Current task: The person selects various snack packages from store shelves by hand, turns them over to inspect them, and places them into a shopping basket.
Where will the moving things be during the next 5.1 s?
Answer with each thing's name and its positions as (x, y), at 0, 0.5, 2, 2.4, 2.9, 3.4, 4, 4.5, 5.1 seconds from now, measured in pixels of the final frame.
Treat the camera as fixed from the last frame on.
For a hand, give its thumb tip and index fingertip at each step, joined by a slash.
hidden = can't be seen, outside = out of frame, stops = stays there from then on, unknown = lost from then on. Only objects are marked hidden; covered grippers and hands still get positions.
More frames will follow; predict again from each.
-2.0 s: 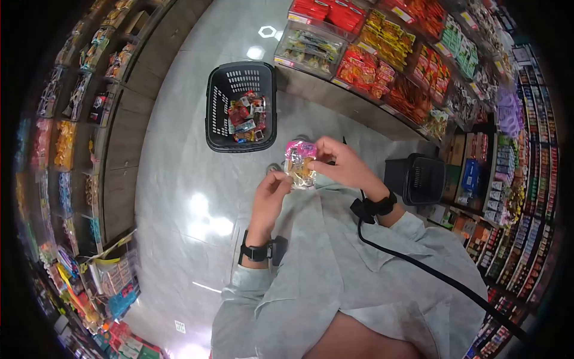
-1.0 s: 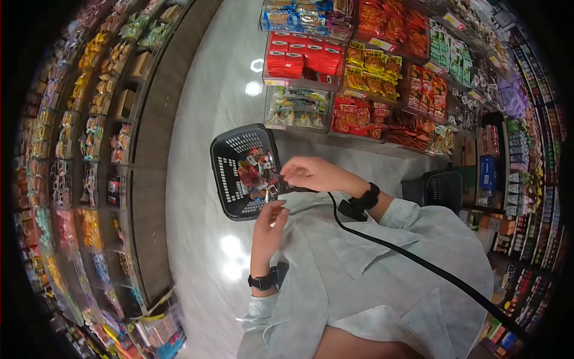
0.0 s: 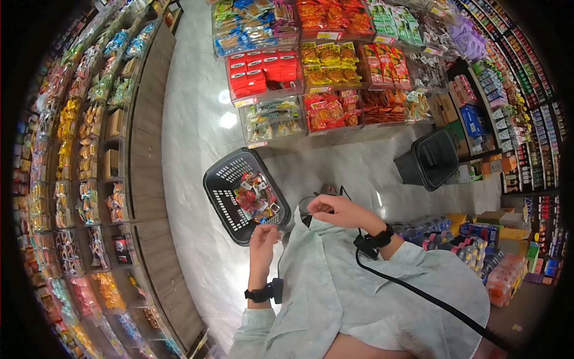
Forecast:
blue-topped clear snack packet: hidden hidden (240, 30) (355, 78) (379, 119) (335, 172) (264, 271) (256, 256) hidden
left hand: (273, 228)/(276, 227) (329, 171)/(327, 169) (246, 32)/(240, 33) (359, 87)/(352, 86) (385, 137)/(378, 135) (347, 195)/(339, 189) (271, 282)/(265, 280) (257, 270)/(254, 266) (242, 240)/(240, 236)
right hand: (316, 215)/(311, 208) (379, 147)/(370, 139) (359, 81)/(357, 76) (370, 88)/(365, 81) (394, 132)/(387, 122) (355, 184)/(340, 169) (279, 277)/(265, 268) (269, 258)/(254, 249) (248, 229)/(240, 227)

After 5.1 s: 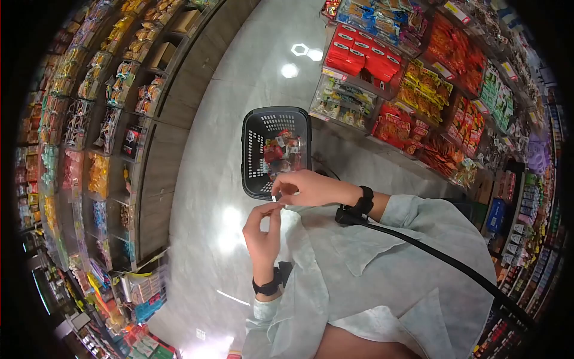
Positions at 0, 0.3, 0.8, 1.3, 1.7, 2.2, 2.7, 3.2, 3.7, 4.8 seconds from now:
blue-topped clear snack packet: hidden hidden hidden hidden (384, 24) (384, 24) (385, 23) (413, 54) (437, 162) (328, 270)
left hand: (276, 210)/(276, 205) (268, 231)/(268, 226) (302, 230)/(302, 226) (420, 214)/(420, 210) (423, 183)/(422, 179) (389, 71)/(388, 65) (377, 27)/(373, 12) (402, 45)/(401, 35) (436, 161)/(436, 155) (326, 284)/(314, 269)
right hand: (284, 201)/(277, 194) (297, 229)/(290, 221) (352, 232)/(349, 225) (426, 213)/(423, 207) (441, 178)/(439, 172) (431, 95)/(427, 89) (398, 41)/(397, 29) (436, 68)/(435, 51) (458, 164)/(454, 152) (345, 281)/(337, 263)

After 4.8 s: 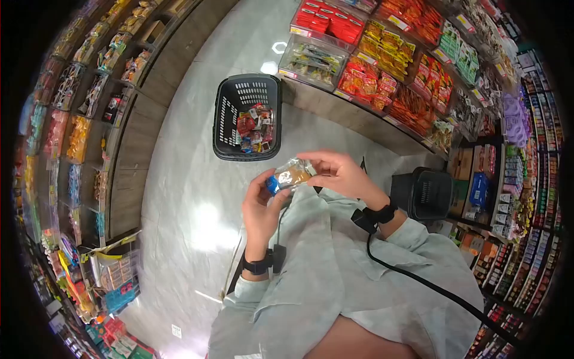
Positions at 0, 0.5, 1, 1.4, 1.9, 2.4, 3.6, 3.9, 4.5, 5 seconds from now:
blue-topped clear snack packet: (290, 176) (284, 152) (311, 117) (281, 104) hidden hidden hidden hidden hidden hidden
left hand: (287, 190)/(272, 170) (287, 166)/(268, 152) (314, 127)/(303, 113) (277, 114)/(270, 103) (231, 132)/(230, 125) (272, 114)/(273, 108) (405, 122)/(407, 118) (370, 71)/(373, 66) outside outside
right hand: (310, 182)/(298, 156) (306, 150)/(292, 130) (331, 115)/(322, 104) (306, 103)/(299, 94) (269, 114)/(265, 108) (325, 128)/(322, 122) (409, 142)/(407, 137) (401, 111)/(399, 107) (381, 58)/(380, 57) (391, 59)/(390, 58)

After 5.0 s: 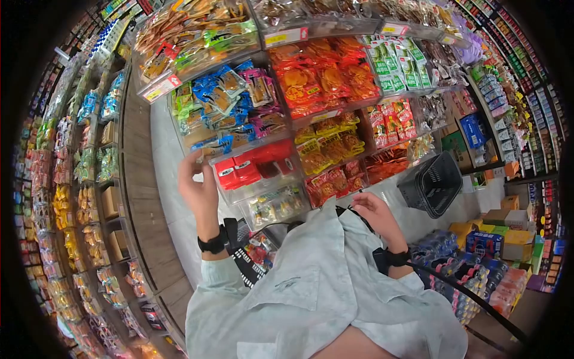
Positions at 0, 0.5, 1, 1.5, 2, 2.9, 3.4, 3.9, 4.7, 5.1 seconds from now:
blue-topped clear snack packet: (213, 146) (371, 216) (396, 234) (374, 270) (365, 304) (413, 283) (408, 290) (367, 305) hidden hidden
left hand: (205, 165)/(200, 152) (364, 225)/(357, 215) (398, 246)/(389, 237) (374, 284)/(367, 275) (364, 315)/(359, 307) (413, 294)/(409, 289) (409, 300)/(404, 296) (368, 320)/(362, 314) (313, 336)/(308, 328) (337, 317)/(332, 309)
right hand: (356, 207)/(353, 198) (389, 224)/(381, 210) (407, 237)/(401, 228) (391, 268)/(386, 259) (379, 303)/(378, 296) (426, 277)/(424, 270) (421, 284)/(420, 277) (379, 305)/(376, 292) (334, 338)/(331, 334) (363, 317)/(362, 316)

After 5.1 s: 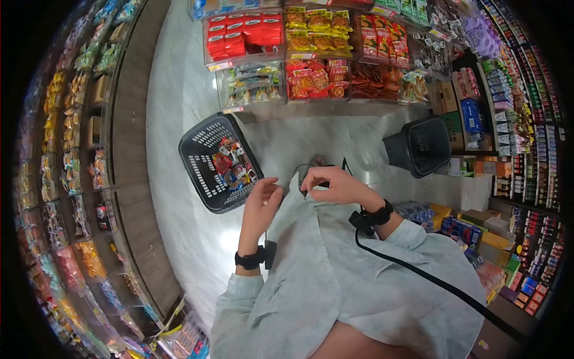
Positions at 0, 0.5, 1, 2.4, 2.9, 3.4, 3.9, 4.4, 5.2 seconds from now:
pink-topped clear snack packet: hidden hidden outside outside outside (331, 8) (319, 33) (341, 46) (375, 116)
left hand: (280, 191)/(277, 180) (348, 144)/(341, 132) (323, 97)/(319, 91) outside outside (318, 14)/(317, 14) (307, 33)/(304, 33) (340, 51)/(339, 40) (366, 118)/(352, 104)
right hand: (314, 195)/(312, 193) (359, 140)/(360, 140) (365, 110)/(362, 112) (343, 47)/(342, 49) (356, 39)/(353, 39) (346, 20)/(342, 25) (333, 44)/(329, 48) (347, 60)/(345, 61) (380, 123)/(371, 126)

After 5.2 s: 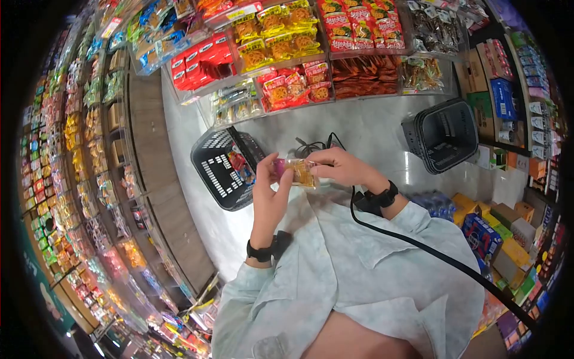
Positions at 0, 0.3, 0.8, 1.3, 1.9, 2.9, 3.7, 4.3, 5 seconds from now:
pink-topped clear snack packet: (296, 171) (287, 192) (243, 248) (228, 271) (208, 245) (174, 222) hidden hidden hidden
left hand: (290, 171)/(277, 155) (281, 198)/(267, 183) (240, 254)/(227, 244) (224, 273)/(218, 266) (204, 252)/(200, 246) (181, 235)/(174, 231) (201, 239)/(200, 231) (240, 214)/(235, 205) (266, 173)/(262, 162)
right hand: (312, 172)/(306, 172) (297, 178)/(298, 184) (249, 240)/(252, 239) (231, 269)/(234, 266) (209, 236)/(207, 235) (180, 216)/(173, 207) (200, 236)/(200, 235) (266, 158)/(265, 156) (355, 134)/(355, 134)

